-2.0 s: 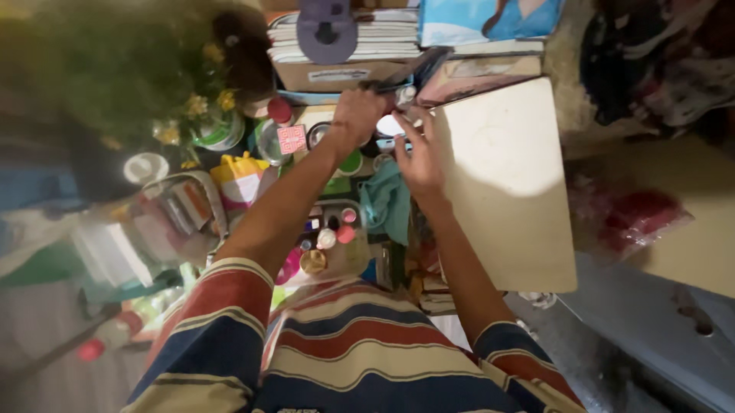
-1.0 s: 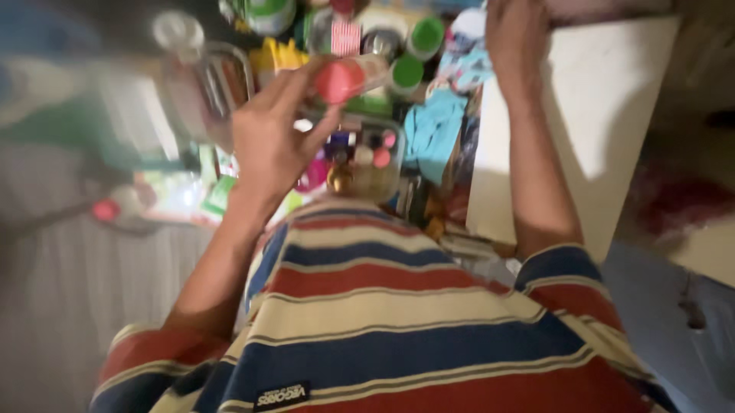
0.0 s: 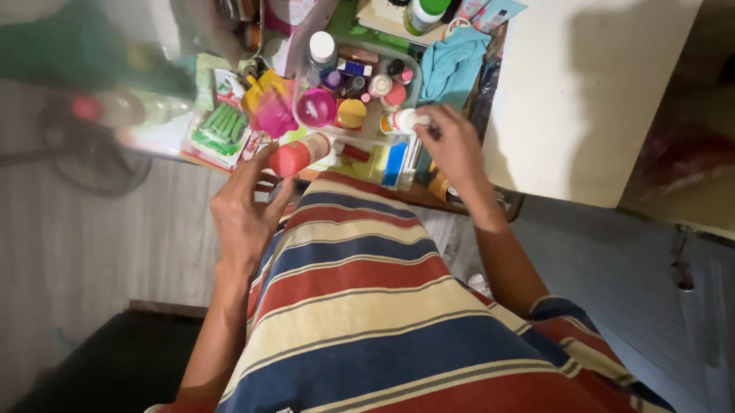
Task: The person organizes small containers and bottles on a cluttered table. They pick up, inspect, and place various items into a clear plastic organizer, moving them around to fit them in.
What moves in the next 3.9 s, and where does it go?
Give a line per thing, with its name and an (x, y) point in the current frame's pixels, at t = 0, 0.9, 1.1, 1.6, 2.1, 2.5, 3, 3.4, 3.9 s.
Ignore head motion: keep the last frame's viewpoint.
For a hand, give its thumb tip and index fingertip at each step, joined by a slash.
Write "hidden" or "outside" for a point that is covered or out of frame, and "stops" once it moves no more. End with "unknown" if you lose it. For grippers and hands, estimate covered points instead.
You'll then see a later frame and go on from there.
bottle with coral-red cap: (299, 154) (317, 148) (328, 143) (365, 129) stops
white bottle with orange label: (401, 122) (392, 130) (389, 130) stops
left hand: (291, 178)/(271, 145) (315, 167)/(301, 134) (327, 160)/(317, 128) (361, 146)/(360, 118) (365, 151)/(364, 123) (363, 159)/(363, 124) (357, 144)/(361, 124) (367, 165)/(362, 122) (371, 172)/(360, 119)
right hand: (416, 128)/(417, 111) (392, 143)/(395, 124) (392, 143)/(394, 124) (388, 136)/(389, 120) (389, 133)/(390, 119) (390, 132)/(392, 120) (389, 136)/(390, 119) (388, 140)/(388, 123) (389, 138)/(385, 116)

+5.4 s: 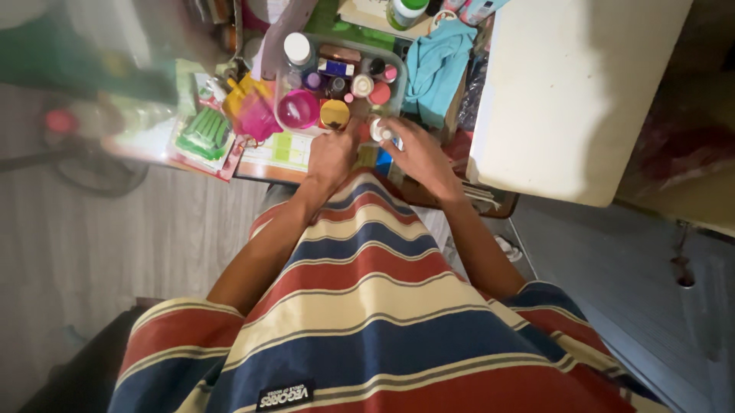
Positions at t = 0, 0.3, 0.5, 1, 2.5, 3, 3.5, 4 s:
bottle with coral-red cap: (362, 127) (361, 127) (359, 129) (360, 126) (360, 107) stops
white bottle with orange label: (381, 130) (380, 129) (380, 129) (379, 131) (373, 122) (378, 126) (291, 180) (271, 172)
left hand: (354, 146)/(355, 123) (356, 143)/(354, 118) (359, 145)/(356, 117) (367, 162)/(357, 116) (347, 152)/(350, 133) (352, 165)/(348, 138) (302, 188)/(289, 158) (282, 180)/(268, 156)
right hand: (381, 141)/(381, 120) (382, 143)/(382, 120) (380, 145)/(380, 119) (380, 143)/(378, 124) (384, 144)/(386, 107) (382, 138)/(384, 117) (366, 142)/(359, 125) (383, 100)/(360, 111)

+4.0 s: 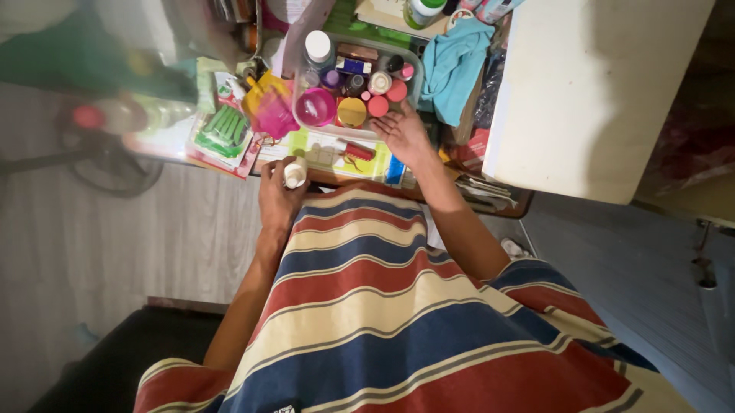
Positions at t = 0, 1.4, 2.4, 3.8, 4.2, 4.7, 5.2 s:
white bottle with orange label: (295, 173) (339, 138) stops
small bottle with white cap: hidden hidden hidden (440, 115) (431, 116) (431, 114) (427, 104)
left hand: (306, 181)/(292, 158) (429, 153)/(438, 111) (390, 116)/(403, 92) (345, 187)/(354, 175) (340, 193)/(352, 179) stops
right hand: (406, 99)/(382, 110) (433, 115)/(408, 110) outside (439, 122)/(443, 103) (429, 119)/(433, 102) (431, 119)/(436, 98) (453, 124)/(455, 106)

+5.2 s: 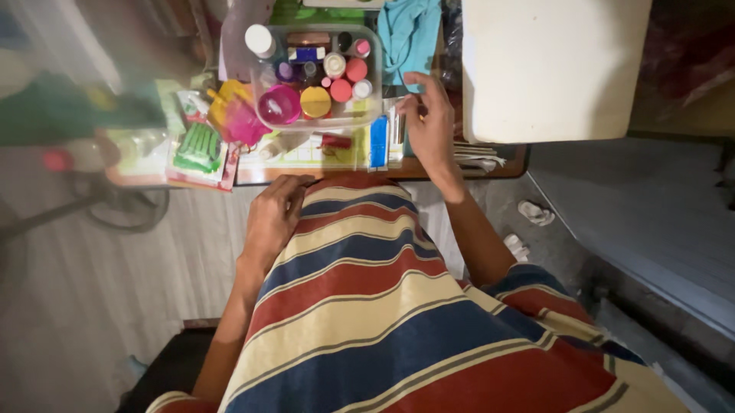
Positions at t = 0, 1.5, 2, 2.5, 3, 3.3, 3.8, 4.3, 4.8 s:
left hand: (301, 193)/(310, 179) (313, 177)/(322, 169) (325, 179)/(336, 171) (318, 183)/(329, 173) (322, 177)/(326, 165) (297, 184)/(297, 175) (264, 179)/(258, 171) (228, 116)/(216, 105) (211, 108)/(216, 107)
right hand: (409, 99)/(407, 79) (406, 132)/(399, 137) (402, 128)/(397, 134) (408, 127)/(404, 122) (365, 138)/(364, 133) (341, 150)/(340, 146) (328, 158)/(321, 157) (298, 150)/(293, 144) (269, 101)/(272, 94)

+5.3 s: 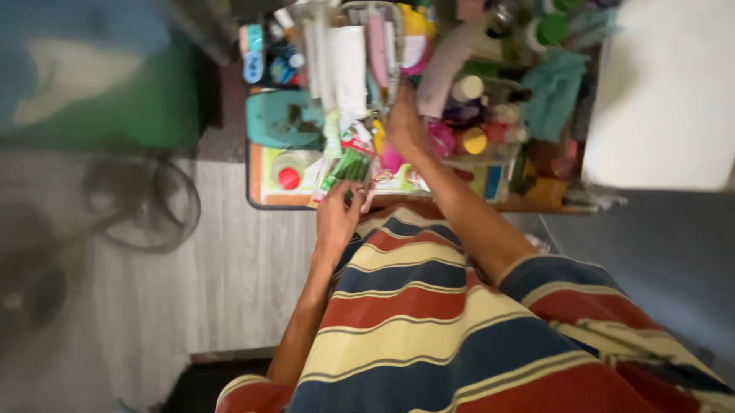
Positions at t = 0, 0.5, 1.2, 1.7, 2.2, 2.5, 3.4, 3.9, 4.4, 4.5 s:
round jar with white lid: hidden hidden hidden (428, 170) (497, 187) (500, 190) (469, 167) (462, 162) (457, 170) (457, 170)
small jar with yellow lid: (472, 141) (472, 141) (472, 141) (472, 141) (472, 141) (472, 141) (457, 210) (448, 214) stops
left hand: (359, 191)/(359, 187) (368, 201)/(373, 194) (379, 207)/(383, 202) (396, 203)/(400, 196) (456, 178)/(454, 148) (458, 179)/(449, 155) (449, 227)/(432, 203) (439, 231)/(422, 200) stops
right hand: (392, 110)/(401, 73) (388, 108)/(400, 80) (389, 116)/(391, 91) (436, 172)/(437, 154) (498, 190)/(502, 181) (498, 191)/(500, 182) (462, 168)/(462, 169) (460, 162)/(471, 161) (467, 170)/(471, 164) (470, 174)/(473, 164)

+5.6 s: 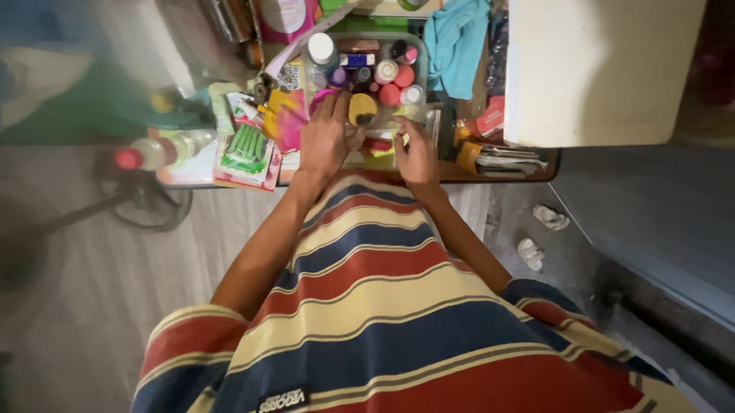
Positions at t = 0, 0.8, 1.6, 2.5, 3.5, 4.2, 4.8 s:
white bottle with orange label: (312, 147) (312, 147) (312, 147) (312, 147) (403, 121) (392, 107) (393, 106)
left hand: (361, 132)/(347, 93) (361, 128)/(353, 90) (340, 191)/(335, 155) (287, 137)/(298, 117) (297, 179)/(304, 159) (300, 182)/(307, 164) (302, 184)/(308, 164)
right hand: (397, 138)/(397, 118) (409, 153)/(409, 142) (349, 143)/(333, 139) (341, 169)/(339, 158) (411, 130)/(415, 113) (394, 118)/(394, 100) (391, 114)/(390, 97)

